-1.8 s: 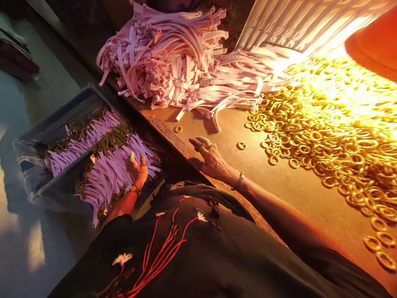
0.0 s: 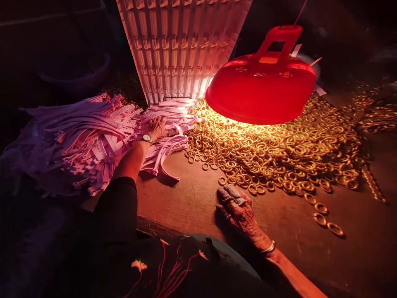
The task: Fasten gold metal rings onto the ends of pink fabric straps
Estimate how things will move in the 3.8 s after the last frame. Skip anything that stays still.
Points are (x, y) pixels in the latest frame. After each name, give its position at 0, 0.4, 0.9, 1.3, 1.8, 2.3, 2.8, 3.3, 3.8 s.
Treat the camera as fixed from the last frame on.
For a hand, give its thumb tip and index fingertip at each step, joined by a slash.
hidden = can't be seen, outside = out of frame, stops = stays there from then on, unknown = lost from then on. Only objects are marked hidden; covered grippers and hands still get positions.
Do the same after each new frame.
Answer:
bunch of pink fabric straps: (169, 131) (169, 135) (173, 153) (174, 155) (175, 156) (178, 158) (182, 161) (184, 144) (184, 146)
left hand: (172, 130)/(163, 122) (176, 136)/(163, 131) (186, 155)/(171, 149) (180, 124)/(173, 121) (173, 135)/(169, 132) unknown
right hand: (219, 204)/(217, 191) (219, 204)/(218, 192) (220, 205)/(218, 191) (198, 207)/(189, 196) (215, 170)/(211, 164) (221, 156)/(223, 156) (217, 182)/(213, 172) (222, 141)/(222, 136) (234, 192)/(232, 181)

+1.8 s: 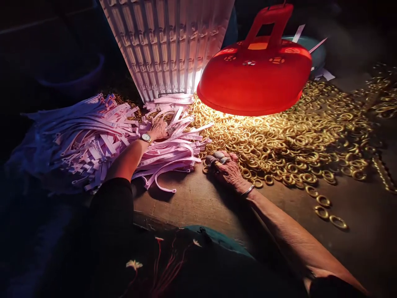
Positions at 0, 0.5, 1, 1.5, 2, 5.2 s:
bunch of pink fabric straps: (171, 152) (173, 155) (176, 157) (177, 140) (177, 142) (173, 147)
right hand: (211, 164)/(206, 158) (216, 150)/(219, 151) (212, 177)/(208, 166) (217, 135)/(217, 130) (230, 186)/(228, 175) (279, 116)/(279, 117)

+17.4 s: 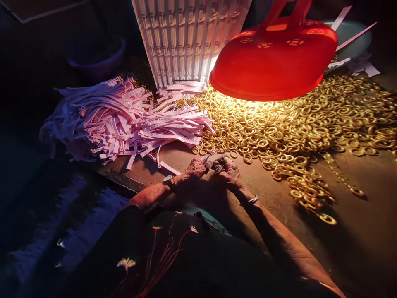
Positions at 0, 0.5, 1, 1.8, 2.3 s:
pink fabric strap: (181, 173) (179, 171) (195, 171) (197, 185) (184, 205)
gold metal ring fitting: (211, 164) (217, 161) (222, 160) (226, 167) (227, 200)
right hand: (212, 163)/(216, 166) (229, 149)/(226, 153) (221, 151)/(218, 154) (217, 165)/(220, 170) (207, 201)/(213, 200)

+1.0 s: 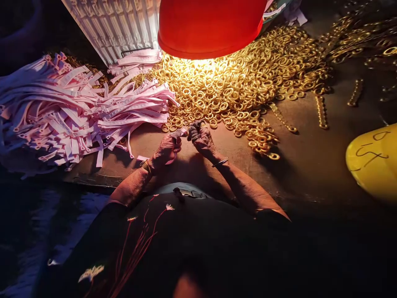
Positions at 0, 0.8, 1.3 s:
pink fabric strap: (167, 149) (171, 161) (162, 184)
gold metal ring fitting: (189, 131) (193, 137) (200, 167)
left hand: (187, 127)/(183, 134) (191, 138)/(182, 144) (196, 172)/(186, 173)
right hand: (185, 122)/(185, 126) (184, 137)/(189, 141) (183, 173)/(189, 170)

